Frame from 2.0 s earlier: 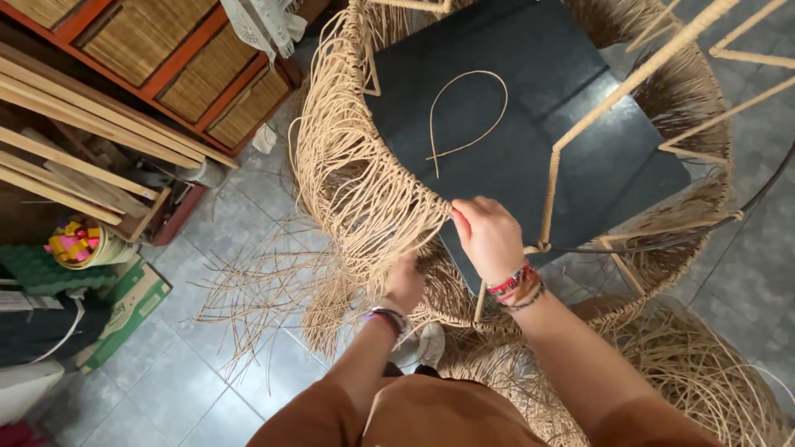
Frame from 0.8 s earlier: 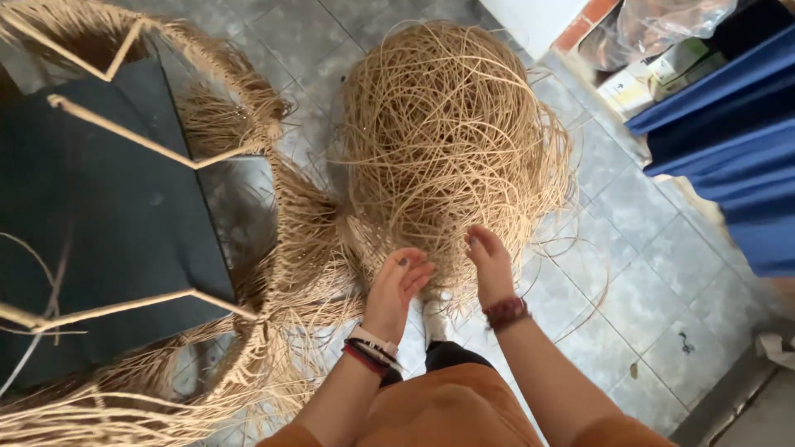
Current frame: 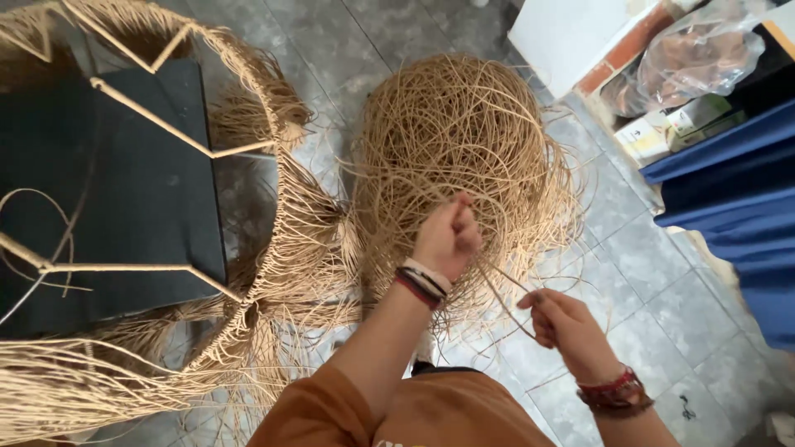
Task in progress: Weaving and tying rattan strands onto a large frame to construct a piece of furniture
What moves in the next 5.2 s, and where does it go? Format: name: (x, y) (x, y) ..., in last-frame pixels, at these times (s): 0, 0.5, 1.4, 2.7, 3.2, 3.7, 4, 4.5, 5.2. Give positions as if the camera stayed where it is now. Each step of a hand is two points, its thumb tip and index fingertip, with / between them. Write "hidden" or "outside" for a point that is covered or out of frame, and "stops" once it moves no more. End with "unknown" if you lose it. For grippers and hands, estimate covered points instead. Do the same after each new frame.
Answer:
tan rattan strand: (507, 281) (512, 287) (438, 244) (436, 192) (492, 213) (497, 218) (451, 214) (420, 263) (421, 411)
left hand: (461, 201)/(476, 207) (517, 321)/(519, 311) (453, 273)/(454, 274) (444, 194)/(449, 214) (460, 205)/(471, 206) (440, 135)/(451, 138) (459, 177)/(471, 202) (411, 280)/(433, 231) (427, 419)/(399, 370)
right hand: (536, 292)/(518, 303) (508, 279)/(500, 283) (427, 218)/(429, 223) (424, 181)/(425, 191) (466, 179)/(470, 187) (526, 250)/(537, 274) (489, 180)/(444, 192) (414, 250)/(409, 254) (372, 383)/(393, 395)

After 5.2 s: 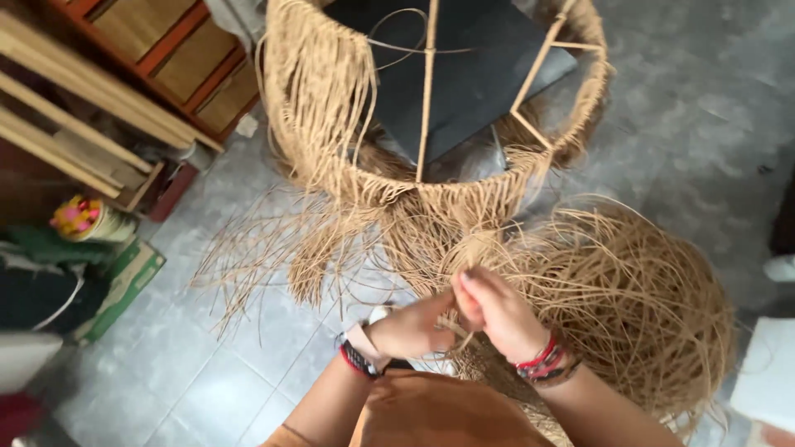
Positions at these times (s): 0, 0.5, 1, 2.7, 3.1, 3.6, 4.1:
tan rattan strand: (460, 325) (413, 245) (357, 167) (376, 79) (383, 102) stops
left hand: (453, 335)/(473, 299) (414, 270)/(419, 285) (332, 128)/(351, 134) (311, 124)/(309, 111) (329, 136)/(332, 139) (325, 135)/(347, 114) (328, 146)/(331, 147)
right hand: (471, 274)/(465, 296) (407, 206)/(388, 201) (358, 207)/(352, 230) (478, 83)/(482, 99) (462, 86)/(468, 100) (465, 82)/(475, 95) (459, 89)/(460, 99)

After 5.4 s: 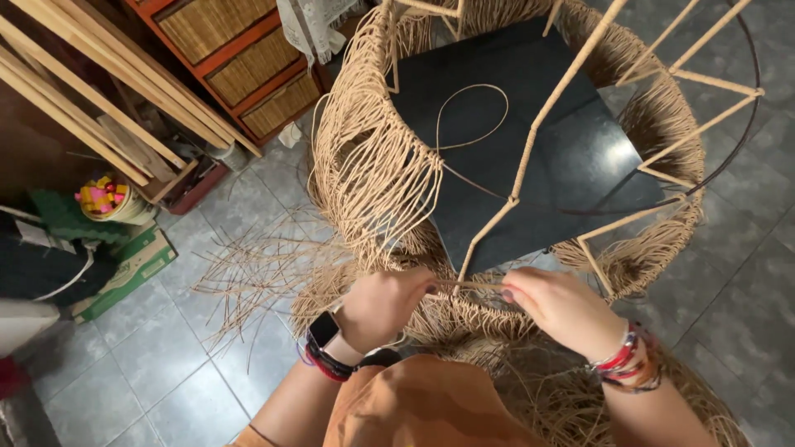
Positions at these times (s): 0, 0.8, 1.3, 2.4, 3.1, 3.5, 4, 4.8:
tan rattan strand: (465, 287) (458, 179) (462, 205) (471, 211) (454, 217) (450, 213) (447, 213) (442, 216)
left hand: (430, 284)/(435, 279) (438, 222)/(459, 211) (463, 222)/(461, 223) (461, 240)/(461, 228) (450, 266)/(457, 269) (447, 279)/(438, 289) (445, 279)/(442, 291) (450, 246)/(460, 249)
right hand: (516, 288)/(498, 280) (503, 188)/(488, 185) (467, 200)/(470, 168) (473, 229)/(465, 227) (459, 220)/(457, 219) (455, 220)/(450, 218) stops

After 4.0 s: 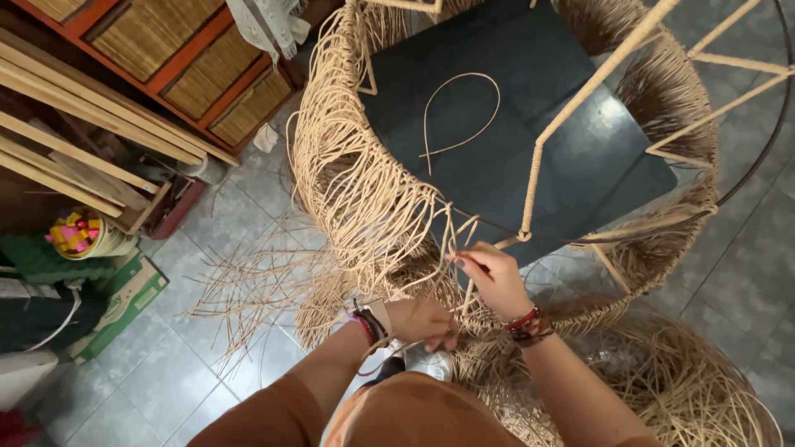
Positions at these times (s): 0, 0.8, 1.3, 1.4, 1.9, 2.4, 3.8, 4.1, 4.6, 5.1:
tan rattan strand: (451, 252) (445, 255) (449, 250) (451, 251) (454, 251) (448, 251) (444, 242) (452, 234) (454, 211) (444, 248)
left hand: (457, 326)/(455, 338) (458, 289)/(469, 287) (447, 345)/(457, 347) (453, 310)/(467, 316) (481, 306)/(467, 308) (451, 327)/(440, 337) (437, 259)/(441, 249) (456, 208)/(452, 208) (448, 148)/(450, 154) (445, 271)/(455, 276)
right hand: (455, 259)/(449, 257) (456, 261)/(450, 258) (457, 261)/(450, 258) (455, 260)/(450, 259) (454, 262)/(450, 260) (454, 260)/(447, 258) (445, 257)/(434, 259) (464, 259)/(455, 247) (460, 277)/(448, 277) (439, 301)/(432, 304)

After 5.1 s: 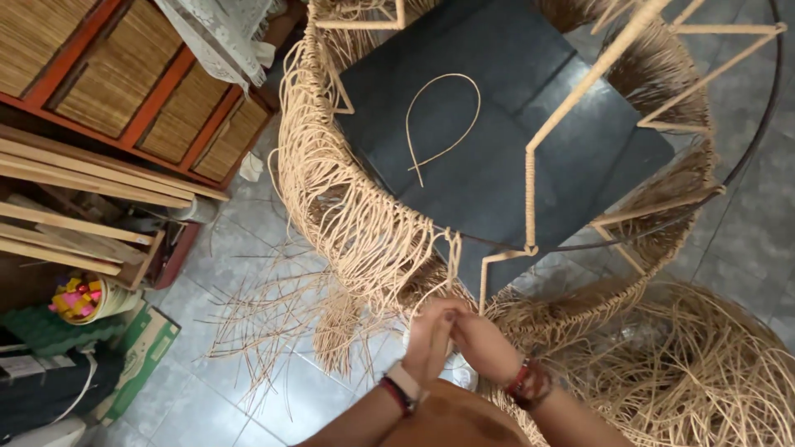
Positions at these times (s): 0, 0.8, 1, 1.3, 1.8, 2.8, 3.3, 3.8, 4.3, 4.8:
tan rattan strand: (451, 273) (423, 260) hidden hidden hidden hidden hidden hidden hidden hidden
left hand: (456, 301)/(468, 302) (393, 313)/(385, 283) (419, 344)/(407, 327) outside outside outside outside outside outside outside
right hand: (455, 325)/(447, 328) (463, 264)/(458, 235) (528, 339)/(534, 310) outside/(670, 444) outside outside outside outside outside outside

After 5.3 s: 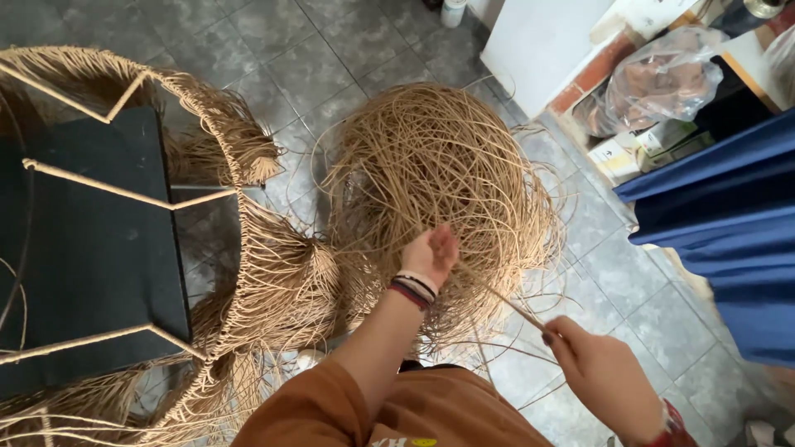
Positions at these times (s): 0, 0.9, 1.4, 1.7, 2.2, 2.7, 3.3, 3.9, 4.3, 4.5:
tan rattan strand: (512, 305) (473, 295) (455, 293) (430, 296) (462, 276) (502, 271) (497, 276) (402, 289) (294, 397) outside
left hand: (431, 229)/(446, 227) (402, 254)/(439, 250) (450, 286)/(463, 280) (438, 307)/(458, 317) (462, 281)/(469, 278) (486, 268)/(495, 270) (467, 258)/(481, 251) (287, 255)/(313, 244) (227, 415)/(284, 348) outside
right hand: (549, 340)/(550, 341) (496, 317)/(514, 330) (475, 285)/(457, 299) (443, 279)/(429, 298) (467, 286)/(470, 286) (498, 273)/(477, 282) (503, 288)/(510, 316) (472, 307)/(467, 331) (315, 385)/(351, 409) (283, 426)/(311, 435)

